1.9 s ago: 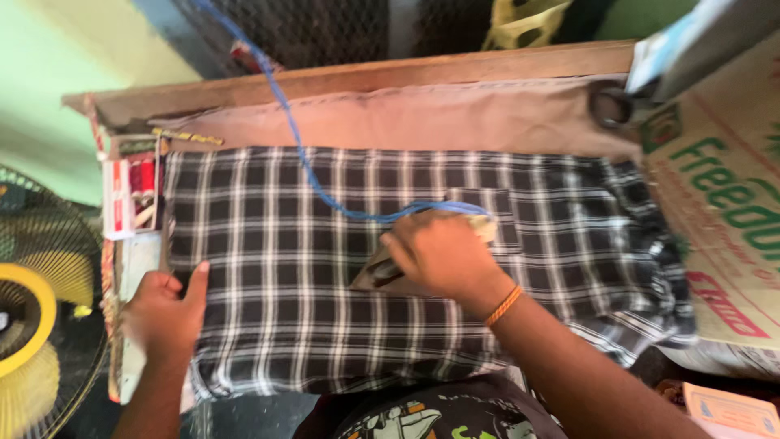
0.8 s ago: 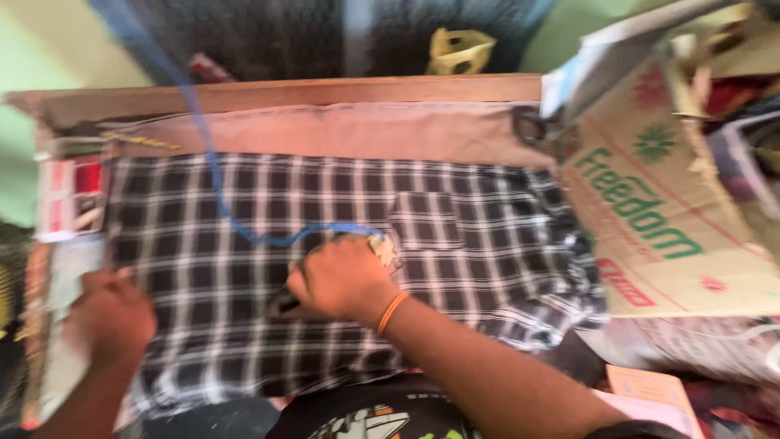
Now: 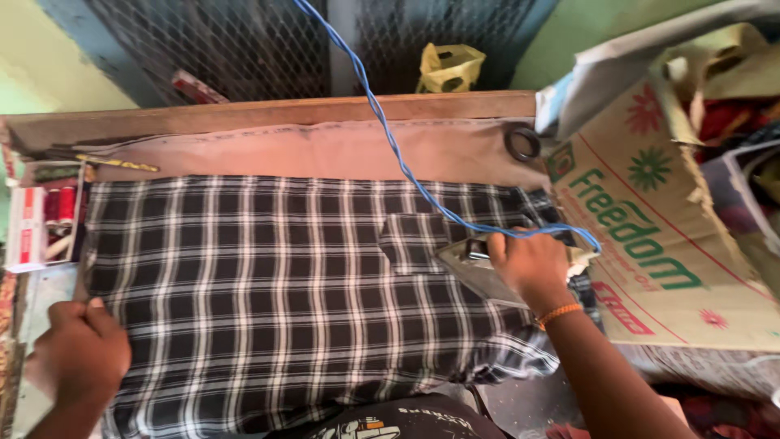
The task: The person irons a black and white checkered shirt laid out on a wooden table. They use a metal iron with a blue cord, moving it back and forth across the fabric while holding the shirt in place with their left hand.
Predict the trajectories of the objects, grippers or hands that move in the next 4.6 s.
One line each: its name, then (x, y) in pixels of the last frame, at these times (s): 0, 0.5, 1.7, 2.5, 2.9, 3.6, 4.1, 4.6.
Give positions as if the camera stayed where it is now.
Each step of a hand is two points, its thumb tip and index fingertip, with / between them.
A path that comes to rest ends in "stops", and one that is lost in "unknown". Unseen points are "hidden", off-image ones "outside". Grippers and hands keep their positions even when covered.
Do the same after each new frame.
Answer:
metal iron with blue cord: (514, 268) (467, 239) (421, 242) (411, 239) (422, 287) (420, 270) (411, 221) (413, 221)
left hand: (96, 312)/(81, 331) (98, 302)/(87, 322) (104, 307)/(93, 325) (102, 307)/(88, 323) (102, 304)/(87, 320) (100, 305)/(89, 327) (102, 308)/(94, 333) (102, 306)/(94, 322)
right hand: (497, 232)/(512, 251) (452, 197)/(469, 218) (403, 201)/(420, 224) (387, 211)/(409, 223) (398, 254)/(421, 278) (403, 244)/(407, 229) (386, 195)/(402, 207) (386, 189)/(410, 207)

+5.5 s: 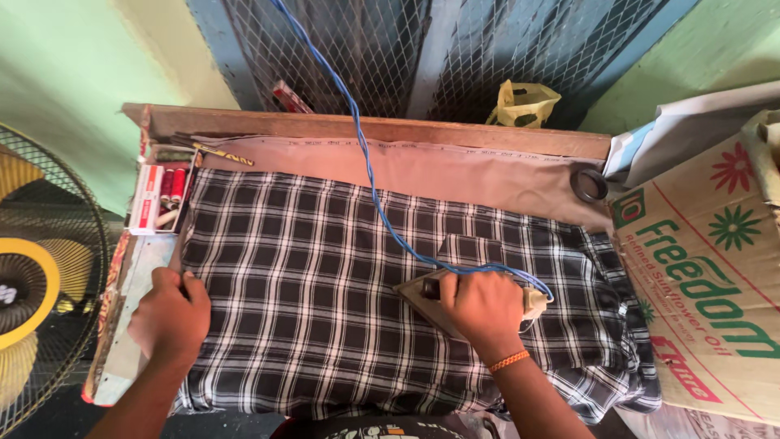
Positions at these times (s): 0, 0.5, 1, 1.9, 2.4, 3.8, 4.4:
metal iron with blue cord: (469, 302) (472, 252) (463, 225) (462, 250) (472, 278) (444, 274) (324, 241)
right hand: (454, 271)/(470, 297) (455, 220)/(466, 240) (446, 196)/(461, 214) (441, 218)/(459, 236) (448, 247)/(459, 260) (413, 255)/(426, 262) (274, 244)/(306, 228)

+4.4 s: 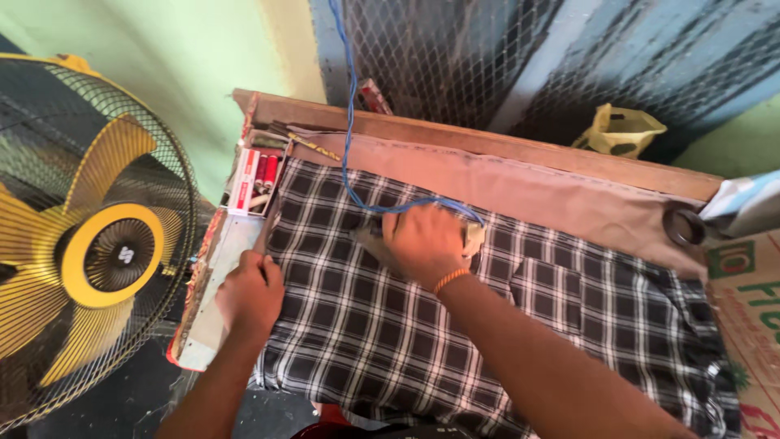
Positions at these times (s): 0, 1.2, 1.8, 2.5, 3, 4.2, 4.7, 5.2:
metal iron with blue cord: (417, 243) (420, 333) (607, 392) (652, 392) (627, 389) (350, 302) (383, 314) (539, 370)
left hand: (268, 259)/(261, 266) (276, 249)/(261, 260) (278, 247)/(262, 261) (274, 247)/(260, 262) (276, 249)/(264, 264) (255, 243)/(262, 260) (280, 251)/(260, 266) (278, 247)/(258, 257)
right hand: (371, 238)/(400, 227) (379, 318)/(401, 324) (560, 376)/(596, 385) (623, 362)/(625, 375) (595, 386)/(604, 365) (303, 300)/(338, 299) (325, 314)/(362, 313) (499, 344)/(516, 337)

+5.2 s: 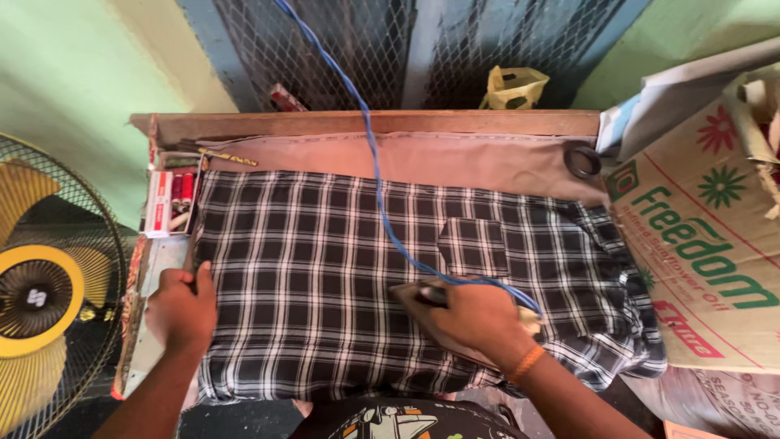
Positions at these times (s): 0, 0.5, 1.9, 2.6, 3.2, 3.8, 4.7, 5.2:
metal iron with blue cord: (463, 317) (509, 304) (463, 260) (475, 265) (476, 225) (467, 224) (468, 276) (468, 254)
right hand: (422, 303)/(441, 294) (479, 267)/(497, 284) (419, 267)/(434, 257) (446, 229)/(470, 239) (442, 212)/(458, 203) (446, 217)/(453, 205) (431, 273)/(448, 259) (446, 244)/(457, 238)

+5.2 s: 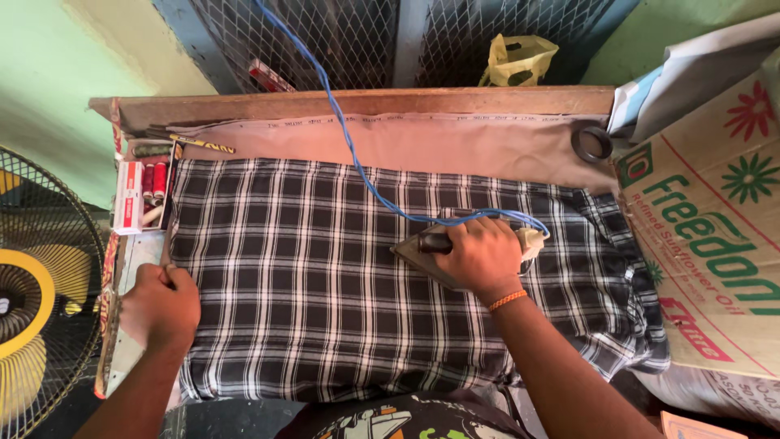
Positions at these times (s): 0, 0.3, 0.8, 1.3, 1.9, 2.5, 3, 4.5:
metal iron with blue cord: (466, 254) (463, 228) (457, 197) (459, 222) (459, 243) (454, 204) (453, 181) (536, 191)
right hand: (443, 243)/(455, 236) (439, 216)/(449, 206) (434, 189)/(447, 177) (436, 214)/(451, 205) (436, 227)/(449, 228) (433, 192)/(445, 183) (429, 169)/(444, 159) (509, 187)/(515, 164)

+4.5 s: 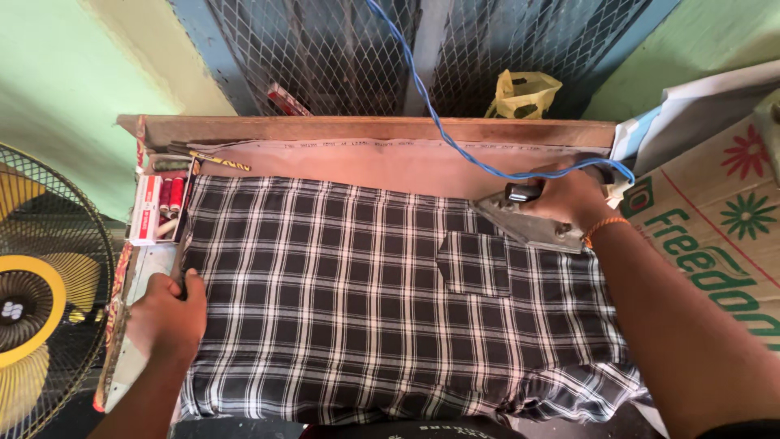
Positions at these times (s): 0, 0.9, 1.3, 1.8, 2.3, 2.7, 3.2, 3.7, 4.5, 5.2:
metal iron with blue cord: (548, 213) (537, 212) (457, 202) (347, 196) (260, 192) (248, 191) (296, 198) (438, 200) (546, 220) (456, 207)
right hand: (521, 209)/(527, 187) (513, 201)/(522, 192) (429, 195)/(447, 182) (317, 184)/(339, 172) (209, 184)/(207, 156) (198, 176)/(211, 166) (251, 182)/(263, 160) (414, 181)/(430, 165) (529, 206)/(539, 201) (432, 197)/(447, 180)

